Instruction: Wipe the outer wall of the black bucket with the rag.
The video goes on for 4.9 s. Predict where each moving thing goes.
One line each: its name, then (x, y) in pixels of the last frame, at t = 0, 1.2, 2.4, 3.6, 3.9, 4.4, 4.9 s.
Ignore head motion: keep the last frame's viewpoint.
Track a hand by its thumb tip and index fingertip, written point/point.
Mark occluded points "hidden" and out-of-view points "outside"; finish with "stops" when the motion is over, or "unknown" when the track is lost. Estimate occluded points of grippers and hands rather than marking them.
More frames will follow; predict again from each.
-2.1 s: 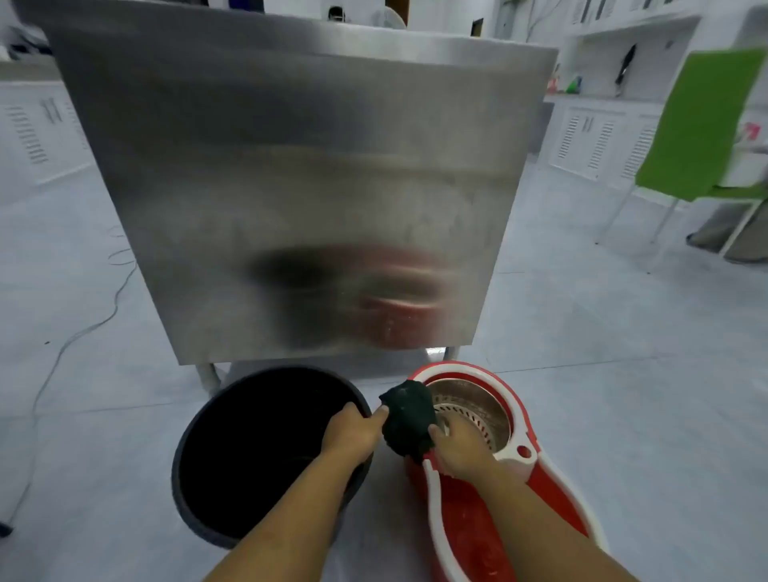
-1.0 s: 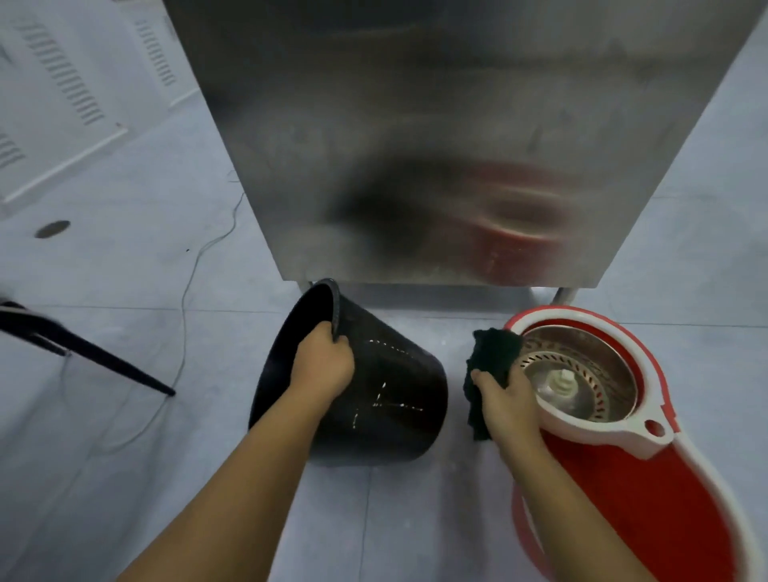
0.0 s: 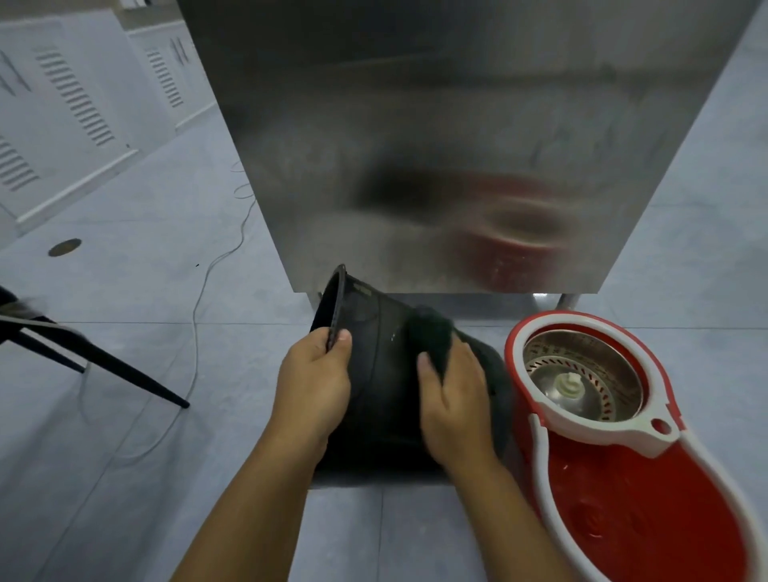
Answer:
black plastic bucket: (396, 384) (415, 360) (408, 364) (440, 386) (445, 381) (441, 369) (428, 432)
dark green rag: (432, 348) (536, 417) (525, 352) (499, 346) (476, 407) (563, 412) (575, 452)
left hand: (339, 327)/(356, 349) (375, 309)/(390, 325) (369, 314)/(386, 341) (385, 314)/(411, 347) (391, 313)/(419, 342) (390, 313)/(409, 334) (413, 339)/(430, 354)
right hand: (433, 358)/(428, 335) (548, 393)/(530, 381) (515, 353)/(519, 335) (495, 366)/(497, 335) (420, 438)/(462, 381) (564, 395)/(558, 378) (587, 439)/(564, 418)

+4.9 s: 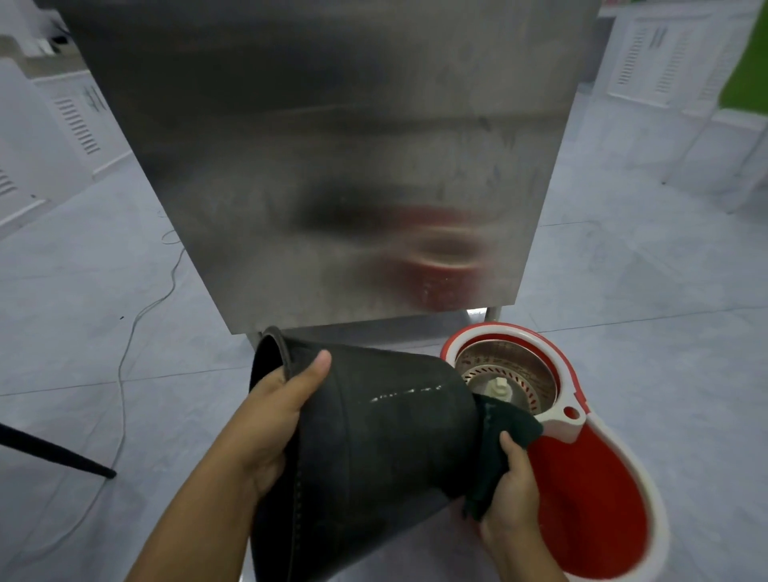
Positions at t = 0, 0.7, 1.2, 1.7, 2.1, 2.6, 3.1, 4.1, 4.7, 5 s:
black plastic bucket: (358, 446) (393, 389) (398, 392) (388, 384) (377, 366) (392, 330) (390, 362) (389, 401) (374, 393) (338, 398)
dark green rag: (498, 446) (401, 423) (419, 405) (420, 411) (493, 382) (511, 426) (501, 430) (384, 380) (391, 377) (434, 392)
left hand: (334, 361)/(354, 374) (323, 344)/(348, 367) (342, 348)/(362, 369) (345, 347)/(356, 373) (333, 346)/(346, 361) (412, 441)/(417, 368) (362, 347)/(363, 350) (328, 349)/(349, 362) (320, 348)/(338, 364) (315, 352)/(327, 381)
right hand: (505, 433)/(487, 418) (369, 443)/(375, 389) (380, 445)/(394, 381) (386, 435)/(406, 371) (492, 365)/(481, 365) (525, 401)/(512, 391) (506, 411)/(495, 401) (365, 402)/(372, 348) (373, 401)/(383, 352) (414, 408)/(424, 390)

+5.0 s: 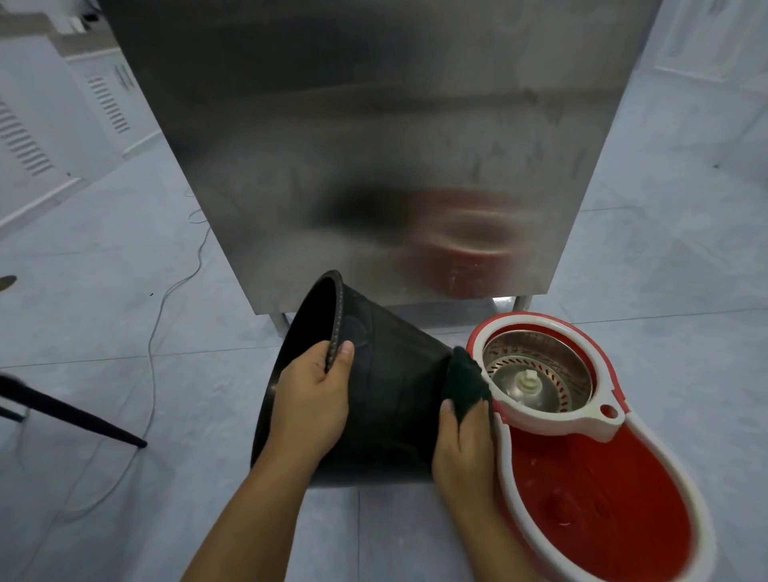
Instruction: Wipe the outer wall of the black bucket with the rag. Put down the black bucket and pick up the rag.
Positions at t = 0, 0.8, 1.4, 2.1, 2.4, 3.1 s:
black plastic bucket: (366, 386) (329, 385) stops
dark green rag: (466, 384) (450, 430) (458, 429) (494, 367) (490, 354) (480, 369)
left hand: (343, 338)/(354, 368) (378, 414)/(379, 394) (383, 431)/(382, 413) (474, 358)/(469, 344) (463, 353)/(467, 339) (457, 376)/(435, 362)
right hand: (443, 400)/(454, 381) (474, 402)/(464, 397) (484, 403)/(469, 397) (510, 336)/(501, 333) (509, 337)/(504, 331) (503, 369)/(513, 356)

